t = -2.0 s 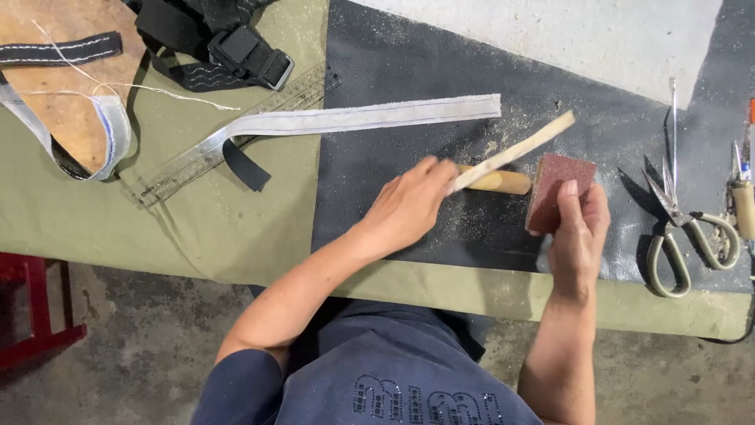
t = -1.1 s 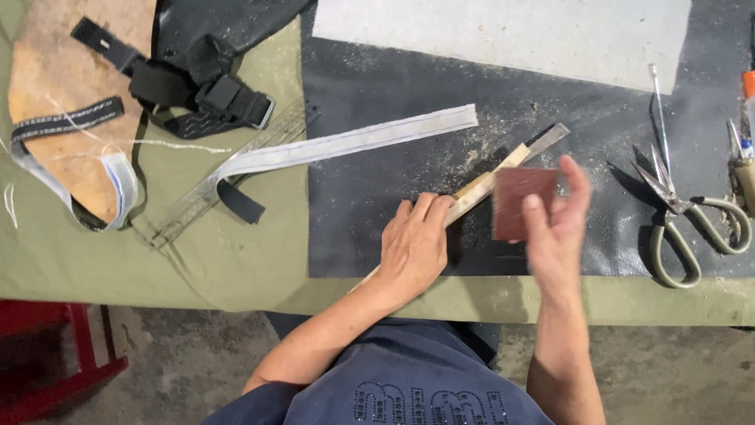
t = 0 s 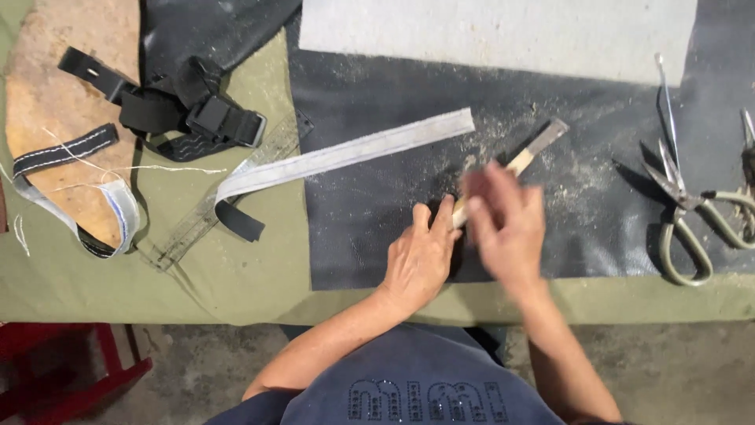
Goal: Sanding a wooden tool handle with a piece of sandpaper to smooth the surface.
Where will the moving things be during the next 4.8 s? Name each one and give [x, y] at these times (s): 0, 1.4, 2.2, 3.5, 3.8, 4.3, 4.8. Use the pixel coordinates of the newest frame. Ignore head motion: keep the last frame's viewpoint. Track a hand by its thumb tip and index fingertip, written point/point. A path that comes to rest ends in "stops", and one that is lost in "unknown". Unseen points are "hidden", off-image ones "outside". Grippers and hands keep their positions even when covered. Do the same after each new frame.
reddish-brown sandpaper: [486, 198] [498, 201] [521, 198] [537, 180] [529, 182] [508, 203] [502, 199]
long narrow tan strip: [458, 216] [455, 231] [456, 233] [458, 234] [459, 237] [453, 233] [447, 241]
wooden-handled skiving knife: [501, 169] [483, 200] [488, 199] [489, 194] [490, 196] [477, 204] [476, 206]
left hand: [456, 232]/[448, 198] [457, 237]/[450, 232] [466, 232]/[448, 214] [455, 239]/[449, 214] [454, 242]/[450, 218] [440, 240]/[439, 217] [437, 246]/[435, 225]
right hand: [471, 204]/[489, 169] [480, 212]/[497, 180] [508, 196]/[532, 165] [520, 180]/[544, 148] [511, 185]/[534, 153] [487, 205]/[514, 172] [485, 201]/[502, 166]

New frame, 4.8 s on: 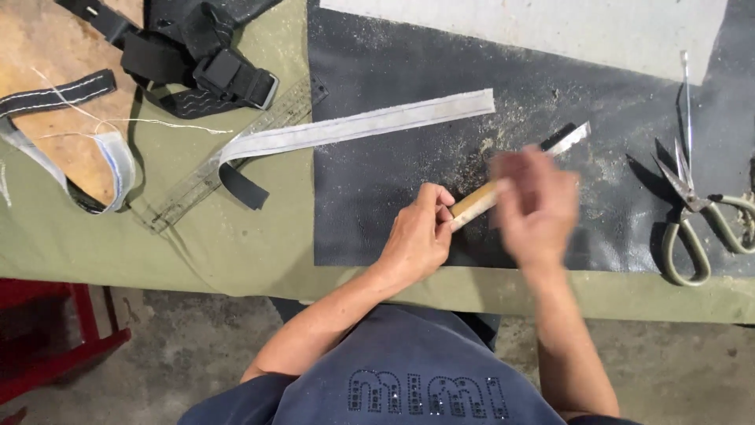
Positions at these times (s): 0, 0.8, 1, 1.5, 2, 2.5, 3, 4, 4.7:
reddish-brown sandpaper: [519, 183] [561, 186] [520, 203] [477, 211] [524, 195] [520, 186] [522, 191] [537, 187] [536, 182]
long narrow tan strip: [458, 222] [453, 222] [458, 219] [450, 228] [465, 221] [469, 224] [473, 222] [445, 236] [470, 213]
wooden-handled skiving knife: [490, 189] [508, 186] [502, 183] [511, 174] [493, 189] [490, 195] [489, 196] [502, 183] [501, 182]
left hand: [447, 227]/[447, 205] [440, 226]/[443, 207] [445, 231]/[449, 214] [442, 236]/[443, 220] [463, 229]/[454, 205] [467, 232]/[457, 205] [467, 231]/[456, 206] [438, 235]/[437, 208] [470, 220]/[462, 202]
right hand: [500, 184]/[524, 149] [554, 175]/[574, 150] [508, 203]/[537, 175] [458, 212]/[477, 182] [505, 192]/[534, 163] [497, 183]/[518, 156] [491, 190]/[521, 157] [518, 184]/[544, 152] [513, 176]/[538, 152]

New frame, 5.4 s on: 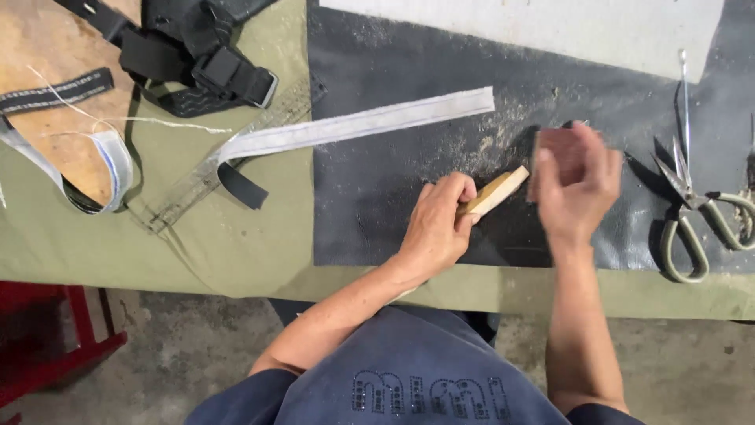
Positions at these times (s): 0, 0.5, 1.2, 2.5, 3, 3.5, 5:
reddish-brown sandpaper: [559, 161] [511, 190] [498, 214] [500, 203] [525, 177] [499, 202] [507, 194]
long narrow tan strip: [477, 213] [480, 205] [452, 227] [384, 251] [381, 256] [384, 257] [383, 262]
wooden-handled skiving knife: [505, 177] [538, 159] [510, 180] [523, 173] [493, 184] [529, 169] [479, 196]
left hand: [472, 217]/[467, 205] [472, 210]/[469, 203] [446, 231]/[439, 210] [470, 214]/[462, 194] [465, 212]/[459, 196] [469, 214]/[463, 196] [468, 219]/[457, 205]
right hand: [548, 151]/[577, 126] [495, 188]/[519, 154] [472, 214]/[501, 181] [481, 197]/[505, 171] [510, 169]/[533, 141] [479, 195]/[499, 167] [486, 187]/[505, 166]

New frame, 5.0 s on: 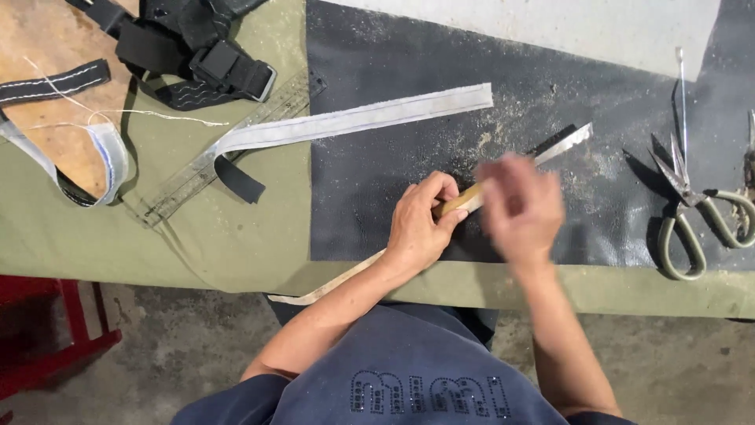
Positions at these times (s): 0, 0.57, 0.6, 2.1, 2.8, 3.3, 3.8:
reddish-brown sandpaper: [505, 189] [519, 191] [497, 194] [552, 191] [544, 186] [500, 201] [484, 194]
long narrow tan strip: [380, 256] [379, 256] [379, 255] [382, 250] [471, 211] [452, 202] [446, 204]
wooden-handled skiving knife: [477, 190] [483, 188] [465, 198] [505, 178] [497, 177] [474, 182] [447, 193]
left hand: [466, 214]/[455, 199] [463, 214]/[449, 202] [463, 213]/[449, 202] [464, 202]/[464, 192] [461, 222]/[467, 194] [441, 208]/[439, 179] [438, 208]/[435, 179]
right hand: [484, 182]/[504, 160] [492, 177]/[519, 153] [472, 187]/[498, 160] [567, 181]/[580, 181] [528, 170]/[549, 154] [477, 200]/[494, 163] [450, 210]/[460, 182]

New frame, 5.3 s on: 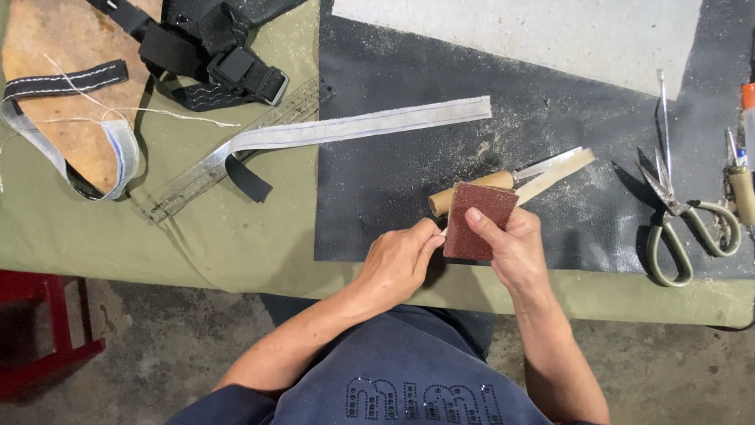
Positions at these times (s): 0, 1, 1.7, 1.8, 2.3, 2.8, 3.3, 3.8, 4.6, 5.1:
reddish-brown sandpaper: [478, 222] [462, 247] [508, 216] [450, 250] [588, 182] [479, 233] [531, 190] [541, 201] [721, 139] [705, 173]
long narrow tan strip: [444, 234] [431, 227] [424, 232] [473, 202] [435, 250] [431, 222] [511, 136] [554, 155] [534, 193] [522, 206]
left hand: [440, 235]/[435, 247] [411, 236]/[412, 252] [404, 246]/[404, 258] [420, 247]/[422, 260] [396, 268]/[393, 283] [414, 219]/[428, 208] [466, 245]/[470, 241] [452, 245]/[449, 257] [411, 245]/[403, 255] [406, 242]/[404, 239]
right hand: [468, 213]/[469, 207] [457, 242]/[454, 224] [502, 222]/[514, 229] [439, 241]/[442, 236] [582, 171]/[577, 154] [462, 244]/[451, 236] [529, 189]/[529, 169] [534, 194]/[539, 176] [721, 122]/[722, 115] [709, 156]/[704, 143]

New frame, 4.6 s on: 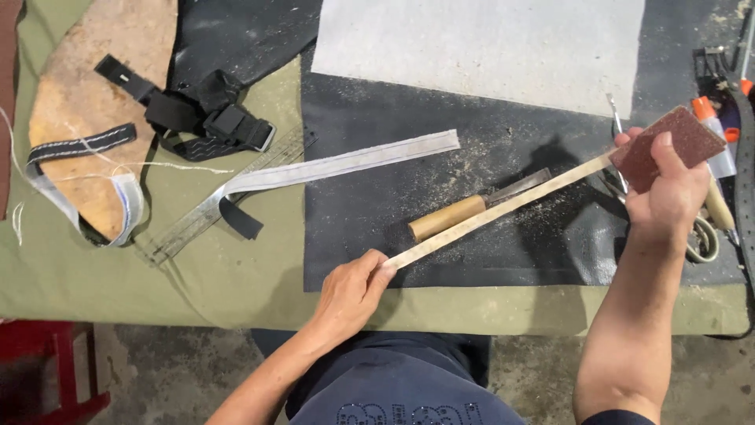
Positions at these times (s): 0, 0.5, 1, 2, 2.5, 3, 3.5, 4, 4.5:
reddish-brown sandpaper: [667, 149] [654, 180] [455, 279] [548, 193] [432, 266] [495, 213] [549, 189] [480, 212] [498, 198]
long narrow tan strip: [498, 211] [489, 224] [469, 205] [489, 204] [431, 185] [462, 223] [449, 219] [434, 219] [433, 225]
wooden-handled skiving knife: [474, 205] [474, 205] [474, 205] [474, 205] [474, 205] [474, 205] [474, 205] [443, 215] [466, 203]
left hand: [389, 268]/[383, 279] [383, 266]/[384, 264] [401, 273]/[411, 289] [384, 270]/[392, 286] [407, 259]/[412, 278] [389, 281]/[394, 300] [394, 246]/[385, 235] [430, 228]/[426, 215] [430, 232]/[423, 209]
right hand: [663, 134]/[664, 128] [652, 165]/[649, 154] [439, 270]/[438, 253] [543, 179]/[540, 172] [423, 256]/[420, 237] [487, 200]/[496, 195] [546, 174]/[544, 171] [457, 205]/[498, 185] [476, 181]/[483, 172]

